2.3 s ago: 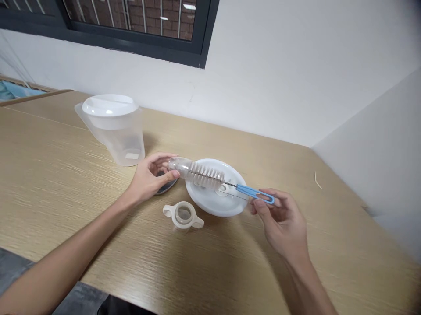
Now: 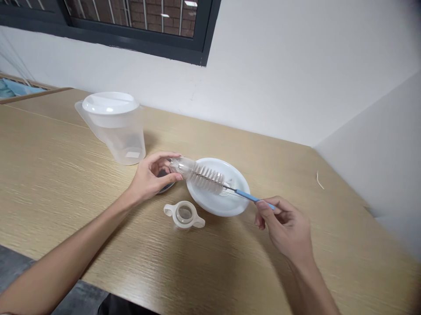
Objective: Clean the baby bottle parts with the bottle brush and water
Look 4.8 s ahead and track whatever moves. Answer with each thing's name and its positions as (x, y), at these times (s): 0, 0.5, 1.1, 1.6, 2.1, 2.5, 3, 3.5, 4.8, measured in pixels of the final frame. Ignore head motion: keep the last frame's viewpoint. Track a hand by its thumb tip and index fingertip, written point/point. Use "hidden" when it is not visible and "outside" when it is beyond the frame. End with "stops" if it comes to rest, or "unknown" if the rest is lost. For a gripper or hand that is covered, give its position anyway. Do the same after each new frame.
right hand: (257, 201)/(256, 210) (258, 201)/(258, 216) (258, 200)/(258, 218) (266, 198)/(272, 186) (264, 196)/(267, 190) (261, 197)/(259, 197) (260, 196)/(259, 205) (263, 197)/(262, 207) (267, 195)/(270, 188)

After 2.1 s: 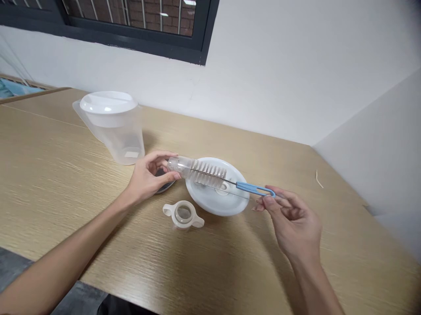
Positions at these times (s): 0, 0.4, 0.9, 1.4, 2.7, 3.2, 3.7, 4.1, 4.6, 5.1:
right hand: (263, 196)/(266, 189) (260, 197)/(258, 196) (260, 195)/(259, 204) (262, 197)/(261, 207) (266, 194)/(269, 187) (269, 195)/(264, 204) (262, 196)/(264, 189) (271, 197)/(266, 210) (267, 196)/(270, 190) (266, 194)/(259, 200)

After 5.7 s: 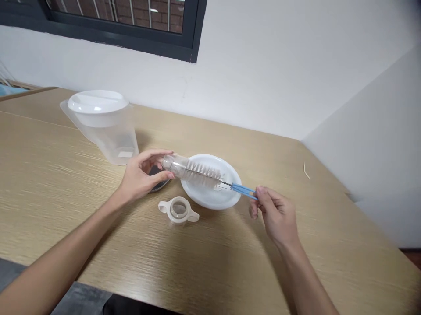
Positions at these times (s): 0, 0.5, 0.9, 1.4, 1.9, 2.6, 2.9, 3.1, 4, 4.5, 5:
bottle brush with blue handle: (219, 181) (220, 184) (225, 187) (238, 177) (230, 169) (226, 169) (220, 175) (227, 170) (241, 161) (270, 156) (247, 163)
clear plastic bottle cap: (174, 164) (177, 170) (173, 165) (170, 160) (169, 160) (166, 162) (171, 166) (171, 165) (164, 167) (214, 183) (204, 168)
left hand: (175, 177)/(172, 153) (176, 179)/(176, 157) (175, 175)/(173, 153) (174, 171)/(165, 147) (174, 171)/(167, 152) (173, 170)/(169, 149) (176, 175)/(170, 151) (175, 176)/(171, 153) (175, 169)/(175, 164) (209, 192)/(225, 193) (204, 176)/(199, 171)
right hand: (258, 188)/(254, 205) (238, 196)/(243, 188) (248, 192)/(248, 207) (266, 186)/(266, 203) (252, 189)/(244, 183) (248, 190)/(242, 186) (242, 193)/(236, 188) (247, 189)/(240, 185) (262, 186)/(250, 190) (287, 180)/(266, 180) unknown

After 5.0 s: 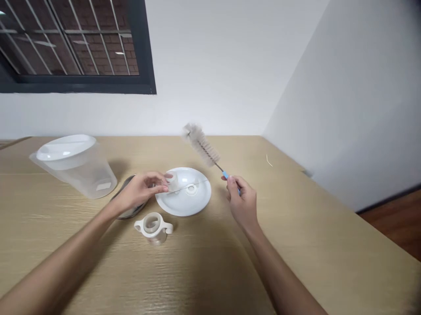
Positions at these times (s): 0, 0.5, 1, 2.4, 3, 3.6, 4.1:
bottle brush with blue handle: (205, 169) (191, 179) (192, 176) (208, 165) (203, 167) (184, 189) (189, 179)
clear plastic bottle cap: (170, 182) (142, 183) (140, 183) (133, 181) (131, 180) (135, 181) (135, 181)
left hand: (170, 189)/(167, 186) (141, 187)/(138, 171) (139, 192)/(136, 177) (132, 186)/(135, 178) (126, 180)/(137, 179) (130, 188)/(137, 185) (129, 184)/(140, 179)

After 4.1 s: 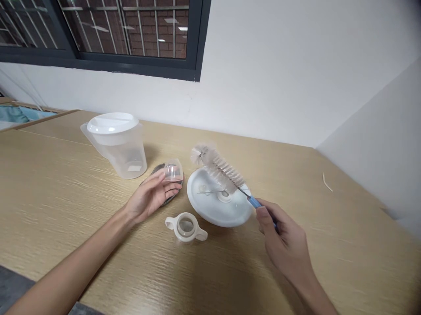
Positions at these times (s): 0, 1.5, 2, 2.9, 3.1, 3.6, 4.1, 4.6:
bottle brush with blue handle: (234, 184) (233, 185) (230, 188) (235, 184) (234, 184) (224, 196) (229, 191) (231, 185)
clear plastic bottle cap: (173, 171) (175, 180) (174, 173) (171, 180) (171, 179) (171, 176) (174, 179) (175, 180)
left hand: (168, 174)/(177, 170) (169, 172)/(179, 170) (170, 176)/(166, 175) (176, 188)/(173, 168) (176, 188)/(172, 167) (174, 187)/(174, 166) (178, 193)/(176, 168) (178, 194)/(176, 167)
right hand: (259, 207)/(248, 202) (257, 208)/(248, 202) (256, 211)/(246, 206) (259, 209)/(249, 203) (259, 207)/(249, 204) (248, 217)/(240, 207) (256, 212)/(246, 205) (258, 208)/(248, 203)

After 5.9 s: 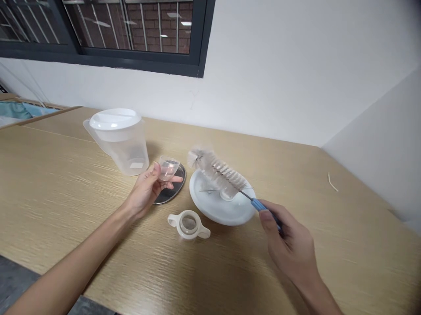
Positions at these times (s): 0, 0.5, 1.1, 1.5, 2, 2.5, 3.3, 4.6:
bottle brush with blue handle: (234, 186) (232, 186) (227, 193) (225, 195) (228, 198) (234, 187) (231, 192) (234, 186)
clear plastic bottle cap: (168, 169) (169, 173) (170, 170) (170, 171) (170, 173) (172, 173) (173, 172) (171, 177)
left hand: (158, 161)/(172, 172) (161, 160)/(176, 177) (171, 172)/(163, 177) (173, 176)/(158, 177) (173, 178)/(158, 178) (174, 178)/(163, 176) (163, 168)/(174, 177) (159, 163)/(177, 188)
right hand: (261, 210)/(251, 205) (257, 210)/(250, 202) (252, 213)/(244, 205) (250, 214)/(243, 206) (254, 214)/(243, 209) (262, 209)/(249, 205) (259, 211)/(249, 205) (262, 210)/(252, 204)

